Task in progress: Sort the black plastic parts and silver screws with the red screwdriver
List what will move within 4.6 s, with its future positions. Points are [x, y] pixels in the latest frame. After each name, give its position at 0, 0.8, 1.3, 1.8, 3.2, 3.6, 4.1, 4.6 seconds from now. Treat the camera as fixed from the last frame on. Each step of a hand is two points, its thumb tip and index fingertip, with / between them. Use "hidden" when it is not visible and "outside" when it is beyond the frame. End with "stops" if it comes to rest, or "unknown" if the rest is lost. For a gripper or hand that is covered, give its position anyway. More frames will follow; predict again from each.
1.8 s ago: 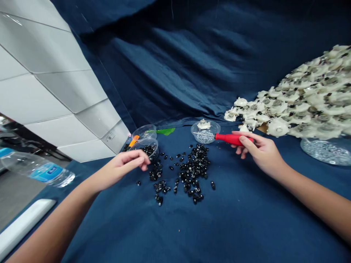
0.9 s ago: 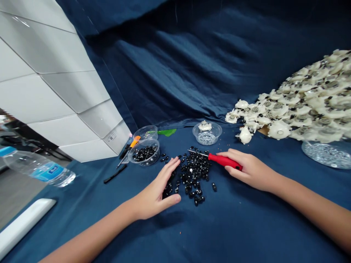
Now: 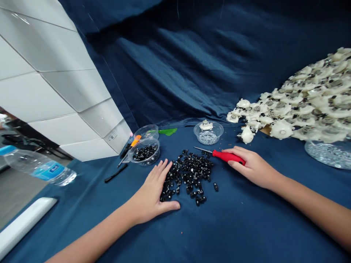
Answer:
bunch of black plastic parts: [189, 174] [198, 178] [198, 180] [197, 179] [162, 151] [137, 141] [142, 153] hidden
left hand: [177, 207]/[172, 164] [209, 202]/[204, 170] [206, 200]/[206, 173] [202, 193]/[205, 166] [175, 151]/[173, 154] [143, 131]/[144, 131] [144, 137]/[147, 141] [186, 177]/[188, 152]

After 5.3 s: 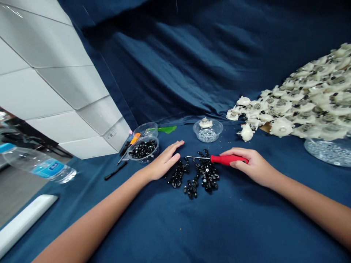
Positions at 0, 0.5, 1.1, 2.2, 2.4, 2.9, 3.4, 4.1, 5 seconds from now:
red screwdriver: [225, 160] [233, 144] [230, 146] [227, 150] [227, 151] stops
bunch of black plastic parts: [207, 174] [207, 171] [206, 180] [180, 179] [179, 183] [142, 136] hidden hidden hidden
bunch of black plastic parts: hidden hidden hidden hidden hidden [166, 174] [166, 174] [187, 177] [169, 176]
left hand: [181, 156]/[186, 142] [216, 178]/[217, 147] [216, 187]/[211, 182] [188, 177]/[185, 180] [188, 180]/[184, 184] [153, 134]/[153, 137] [166, 144]/[164, 147] [198, 187]/[202, 181] [178, 189]/[179, 157]
right hand: [230, 161]/[221, 157] [241, 147]/[232, 143] [238, 149]/[229, 144] [234, 152]/[225, 149] [234, 152]/[225, 149] [234, 153]/[224, 150] stops

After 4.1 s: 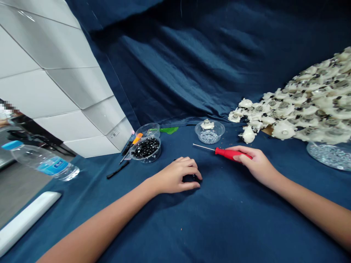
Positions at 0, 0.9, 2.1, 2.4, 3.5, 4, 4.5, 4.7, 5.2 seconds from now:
red screwdriver: [228, 153] [227, 154] [227, 154] [227, 155] hidden hidden hidden [233, 162] [225, 158]
bunch of black plastic parts: [189, 178] [171, 176] [186, 186] [181, 189] [154, 189] [149, 170] [144, 148] hidden hidden
left hand: [200, 187]/[203, 181] [180, 189]/[181, 158] [196, 191]/[198, 183] [188, 188]/[186, 188] [160, 185]/[157, 191] unknown

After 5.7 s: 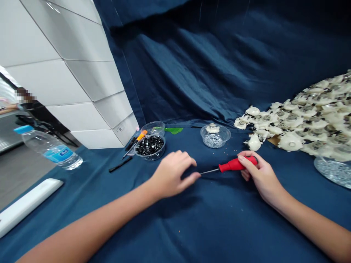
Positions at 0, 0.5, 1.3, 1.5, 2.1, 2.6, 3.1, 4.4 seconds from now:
red screwdriver: [234, 164] [239, 154] [244, 148] [244, 149] [244, 151] [237, 155] [246, 147] [253, 160]
clear plastic screw bowl: [215, 136] [215, 136] [215, 136] [209, 138] [207, 142] [206, 143] [206, 143] [198, 165]
left hand: [197, 172]/[193, 166] [200, 181]/[201, 169] [196, 175]/[204, 161] [196, 174]/[203, 160] [195, 173]/[201, 155] [197, 174]/[203, 158] [195, 172]/[202, 156] [191, 183]/[192, 182]
right hand: [239, 156]/[239, 158] [248, 148]/[244, 146] [248, 151]/[247, 144] [250, 149]/[249, 145] [249, 152]/[248, 146] [241, 158]/[241, 151] [255, 144]/[250, 143] [265, 153]/[254, 151]

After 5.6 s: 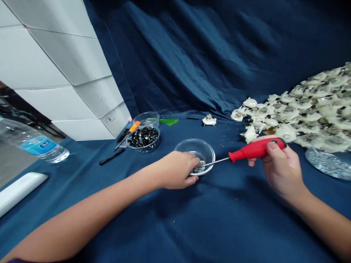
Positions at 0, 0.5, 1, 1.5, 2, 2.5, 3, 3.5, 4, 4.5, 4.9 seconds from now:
red screwdriver: [250, 150] [252, 150] [254, 149] [244, 151] [235, 161] [234, 162] [236, 160] [235, 159] stops
handful of silver screws: [199, 167] [200, 170] [200, 173] [199, 150] [188, 141] [184, 136] [183, 134] [186, 139] [186, 148] [185, 142] [186, 145]
left hand: [196, 178]/[194, 173] [197, 179]/[197, 177] [220, 188]/[192, 183] [221, 145]/[196, 150] [201, 132]/[192, 134] [195, 126]/[192, 127] [195, 124]/[185, 132] [199, 132]/[192, 134] [199, 136]/[190, 139] [198, 134]/[194, 134] [202, 136]/[189, 141]
right hand: [265, 142]/[254, 143] [266, 138]/[254, 142] [267, 135]/[255, 144] [256, 138]/[244, 146] [240, 150]/[235, 157] [239, 151]/[234, 157] [242, 150]/[237, 155] [240, 150]/[236, 156] stops

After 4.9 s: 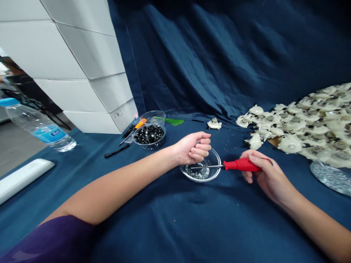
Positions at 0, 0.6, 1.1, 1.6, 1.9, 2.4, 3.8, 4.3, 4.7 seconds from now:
red screwdriver: [241, 164] [241, 165] [257, 163] [251, 173] [246, 181] [231, 172] [228, 173] [231, 172] [233, 169]
left hand: [211, 138]/[198, 141] [210, 135]/[199, 142] [204, 132]/[203, 136] [201, 128]/[204, 131] [200, 127]/[202, 130] [192, 124]/[196, 128] [192, 125]/[198, 126] [192, 124]/[198, 127] [192, 123]/[207, 124]
right hand: [246, 156]/[241, 161] [248, 156]/[239, 160] [270, 156]/[253, 154] unknown

